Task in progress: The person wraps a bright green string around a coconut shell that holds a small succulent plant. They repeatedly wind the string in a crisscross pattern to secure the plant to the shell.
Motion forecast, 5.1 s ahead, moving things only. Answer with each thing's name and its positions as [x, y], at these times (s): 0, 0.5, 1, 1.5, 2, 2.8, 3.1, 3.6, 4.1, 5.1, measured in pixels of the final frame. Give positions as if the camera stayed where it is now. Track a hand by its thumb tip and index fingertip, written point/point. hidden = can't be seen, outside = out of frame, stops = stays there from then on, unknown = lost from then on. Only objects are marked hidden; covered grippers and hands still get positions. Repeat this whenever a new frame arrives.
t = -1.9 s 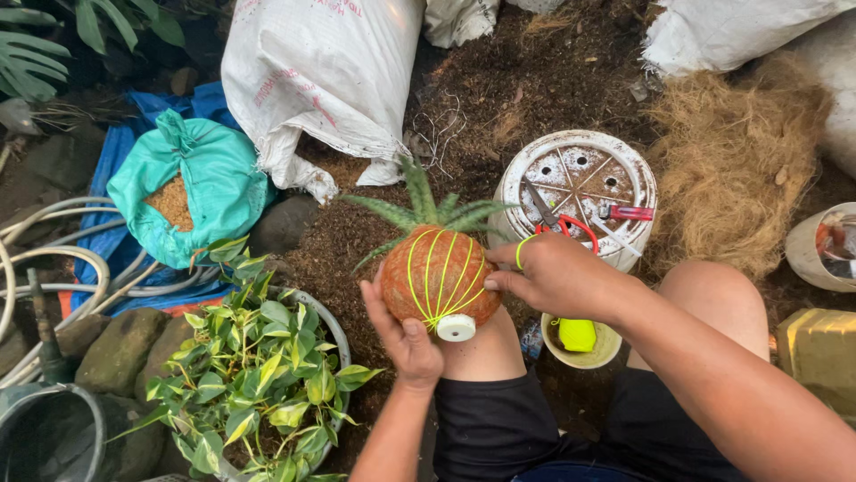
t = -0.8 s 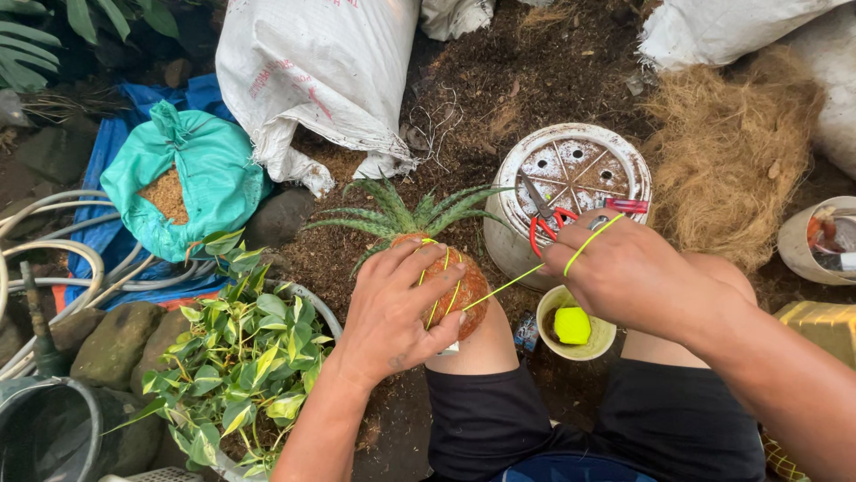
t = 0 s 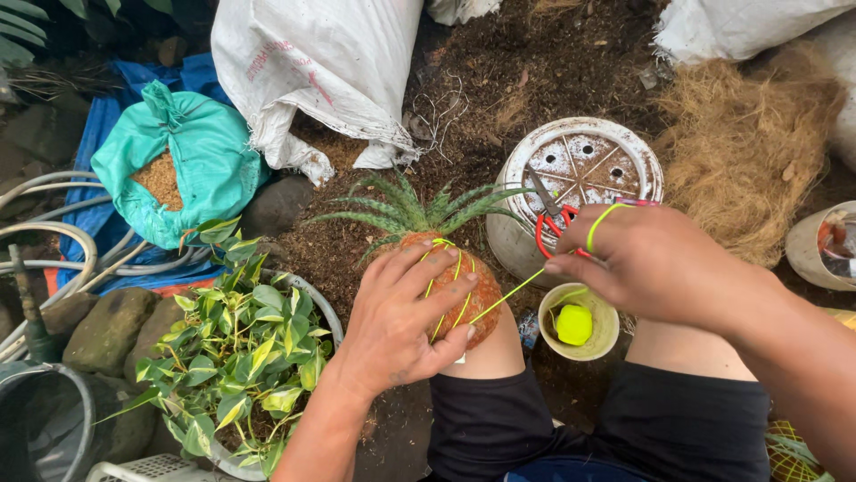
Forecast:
succulent in round brown coconut ball: [441, 283] [446, 278] [445, 282] [449, 301] [426, 299] [427, 298] [427, 304] [422, 320] [405, 320] [434, 287]
bright green string: [542, 272] [511, 237] [497, 243] [503, 256] [489, 271] [499, 261] [460, 298] [486, 282] [507, 261] [514, 294]
left hand: [466, 329]/[469, 279] [464, 330]/[462, 278] [461, 339]/[451, 284] [426, 377]/[403, 291] [479, 342]/[390, 274] [465, 340]/[387, 262] [451, 351]/[405, 281] [430, 329]/[423, 272] [425, 335]/[421, 283] [424, 286]/[411, 264]
right hand: [553, 272]/[567, 255] [520, 230]/[527, 230] [467, 251]/[467, 261] [488, 276]/[475, 246] [455, 317]/[472, 295] [461, 264]/[460, 257] [451, 285]/[443, 268] [451, 307]/[443, 284] [475, 281]/[472, 274] [480, 291]/[498, 317]

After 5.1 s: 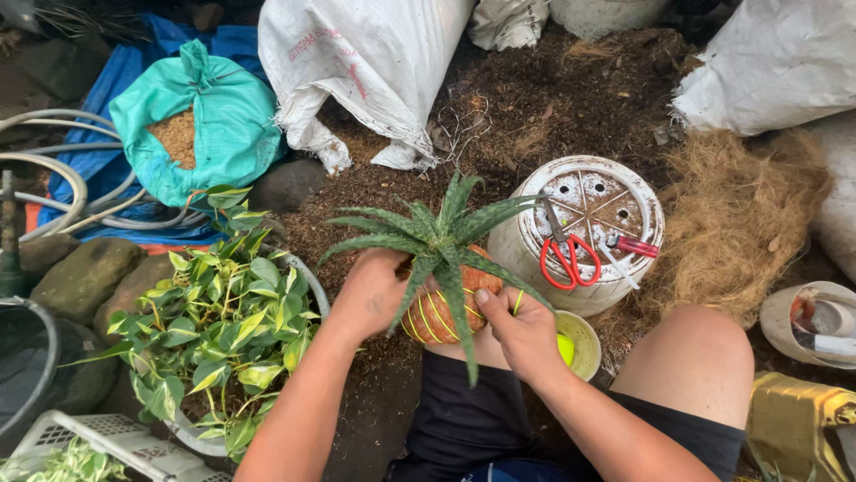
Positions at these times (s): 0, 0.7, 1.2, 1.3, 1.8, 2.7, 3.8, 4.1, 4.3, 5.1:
succulent in round brown coconut ball: [444, 284] [428, 291] [434, 287] [432, 284] [437, 276] [452, 271] [459, 268] [439, 272] [436, 274] [453, 270]
bright green string: [516, 303] [494, 353] [495, 346] [489, 338] [495, 306] [508, 323] [492, 309] [507, 292] [498, 293] [514, 270]
left hand: [437, 279]/[426, 259] [434, 287]/[424, 267] [439, 278]/[426, 262] [436, 277]/[423, 265] [416, 243]/[432, 233] [450, 270]/[458, 236] [430, 269]/[445, 246] [415, 271]/[432, 244] [413, 293]/[422, 251] [470, 305]/[474, 247]
right hand: [485, 295]/[497, 322] [494, 360]/[510, 378] [494, 349]/[506, 365] [486, 338]/[504, 357] [469, 312]/[466, 334] [506, 326]/[524, 347] [488, 311]/[487, 319] [479, 298]/[473, 270] [473, 304]/[458, 273] [491, 296]/[485, 256]

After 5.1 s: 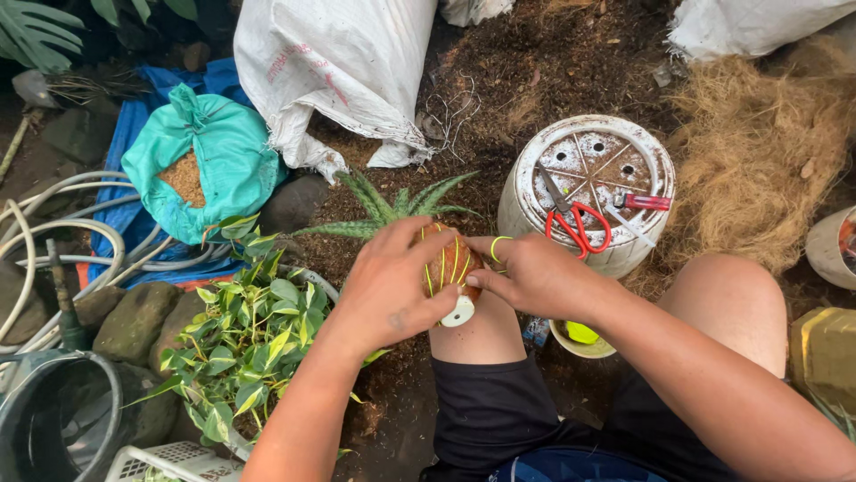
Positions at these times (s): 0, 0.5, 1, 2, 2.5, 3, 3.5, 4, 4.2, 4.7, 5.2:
succulent in round brown coconut ball: [431, 261] [439, 263] [442, 261] [439, 266] [433, 276] [447, 275] [432, 289] [423, 288] [423, 285] [427, 289] [424, 307]
bright green string: [495, 249] [511, 275] [540, 277] [518, 229] [477, 234] [517, 232] [487, 290] [508, 277] [505, 272] [511, 263] [455, 292]
left hand: [450, 294]/[445, 234] [448, 290]/[446, 234] [448, 292]/[452, 241] [449, 310]/[449, 252] [439, 323]/[426, 267] [415, 350]/[400, 275] [487, 356]/[408, 280] [472, 335]/[411, 275] [469, 329]/[408, 271] [461, 337]/[413, 277] [441, 350]/[384, 286]
right hand: [474, 280]/[465, 240] [514, 285]/[527, 279] [539, 274]/[533, 261] [523, 227]/[534, 220] [456, 254]/[452, 256] [488, 259]/[485, 254] [460, 323]/[479, 304] [485, 299]/[496, 290] [471, 286]/[475, 276] [473, 262]/[474, 258] [458, 282]/[455, 275]

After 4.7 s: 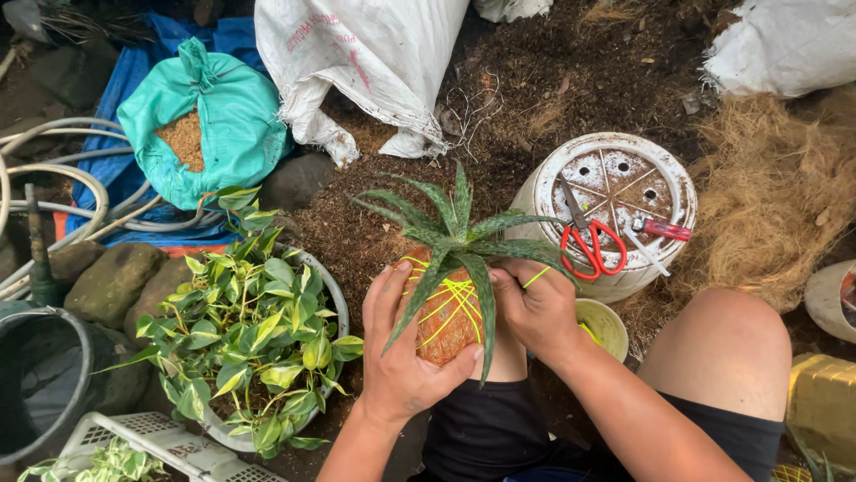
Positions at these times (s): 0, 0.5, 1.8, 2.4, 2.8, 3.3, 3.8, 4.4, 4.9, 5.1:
succulent in round brown coconut ball: [445, 295] [440, 312] [432, 320] [442, 315] [430, 303] [442, 294] [448, 294] [465, 288] [470, 297] [470, 294]
bright green string: [534, 278] [471, 300] [515, 264] [527, 322] [484, 329] [504, 332] [508, 319] [513, 313] [533, 372] [535, 383]
left hand: [477, 349]/[438, 282] [456, 360]/[405, 287] [443, 338]/[429, 292] [436, 324]/[437, 283] [443, 297]/[429, 273] [443, 288]/[434, 268] [408, 262]/[446, 244] [486, 315]/[469, 260] [483, 344]/[471, 284] [479, 342]/[470, 284]
right hand: [494, 271]/[496, 268] [475, 290]/[471, 282] [488, 292]/[496, 296] [490, 327]/[506, 353] [486, 337]/[506, 351] [504, 337]/[520, 352] [481, 330]/[495, 354] [489, 319]/[495, 335] [533, 378]/[554, 394] [541, 394]/[550, 408]

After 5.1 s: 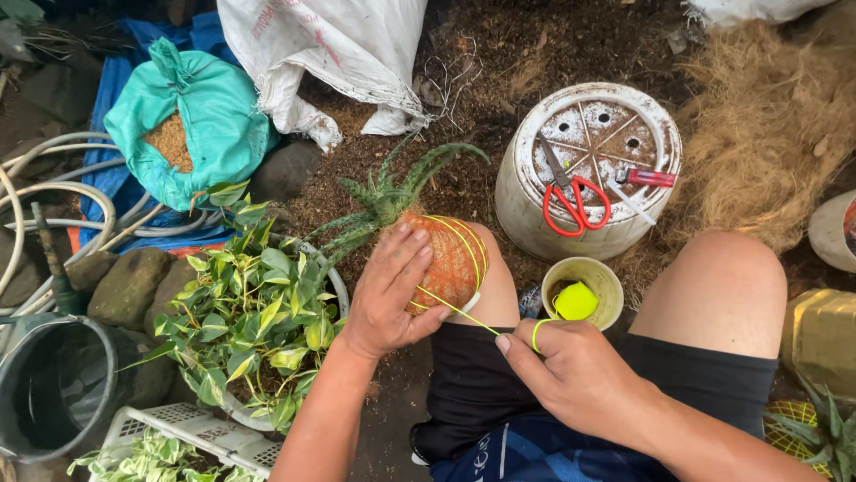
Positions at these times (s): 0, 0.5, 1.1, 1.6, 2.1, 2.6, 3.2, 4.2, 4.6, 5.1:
succulent in round brown coconut ball: [433, 258] [424, 253] [432, 237] [442, 234] [448, 235] [450, 238] [449, 236] [445, 236] stops
bright green string: [502, 336] [495, 279] [513, 237] [509, 242] [542, 281] [550, 304] [542, 258] [553, 290] [528, 244] [509, 203]
left hand: [449, 304]/[429, 248] [430, 290]/[409, 236] [418, 284]/[385, 234] [449, 278]/[453, 224] [451, 283]/[444, 243] [466, 300]/[450, 246] [465, 295]/[451, 250] [462, 290]/[446, 244] [460, 287]/[444, 240] [453, 286]/[432, 241]
right hand: [505, 344]/[519, 358] [469, 284]/[484, 299] [476, 271]/[491, 216] [465, 272]/[495, 220] [552, 289]/[583, 292] [561, 326]/[601, 325] [551, 260]/[577, 264] [567, 302]/[599, 303] [536, 246]/[564, 250] [488, 233]/[488, 232]

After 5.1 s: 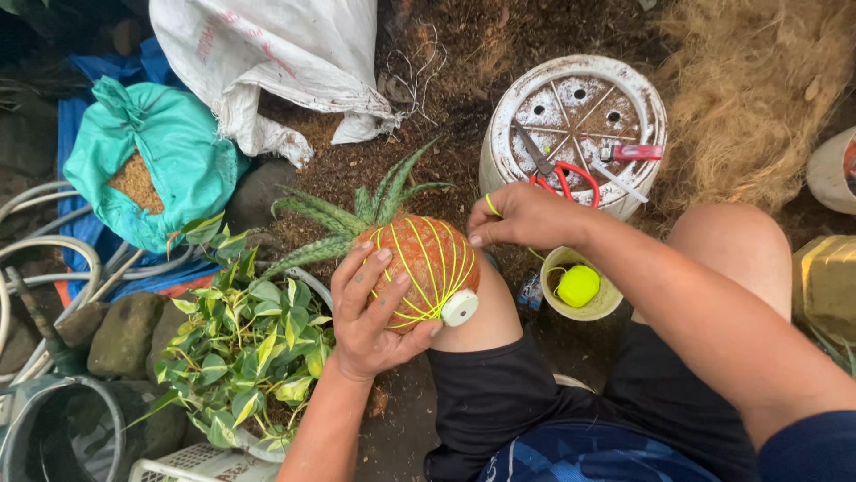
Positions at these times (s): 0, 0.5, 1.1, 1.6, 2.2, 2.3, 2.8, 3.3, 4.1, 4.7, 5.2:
succulent in round brown coconut ball: [416, 266] [420, 264] [418, 267] [417, 274] [415, 292] [424, 285] [419, 309] [397, 309] [414, 306] [422, 312] [413, 313]
bright green string: [490, 208] [500, 203] [484, 248] [509, 252] [496, 219] [494, 215] [476, 257] [446, 282] [490, 283] [466, 293] [488, 268]
left hand: [440, 317]/[407, 277] [438, 346]/[367, 298] [462, 323]/[438, 253] [457, 325]/[442, 264] [447, 341]/[421, 278] [443, 346]/[414, 284] [318, 318]/[353, 267] [453, 340]/[366, 284] [442, 350]/[365, 289] [436, 363]/[373, 297] [403, 340]/[377, 274]
right hand: [472, 244]/[472, 240] [481, 254]/[467, 230] [466, 301]/[484, 263] [494, 287]/[512, 273] [468, 249]/[476, 243] [466, 254]/[469, 241] [443, 307]/[479, 285] [414, 321]/[451, 296] [455, 279]/[457, 277] [462, 281]/[460, 274] [460, 292]/[468, 299]

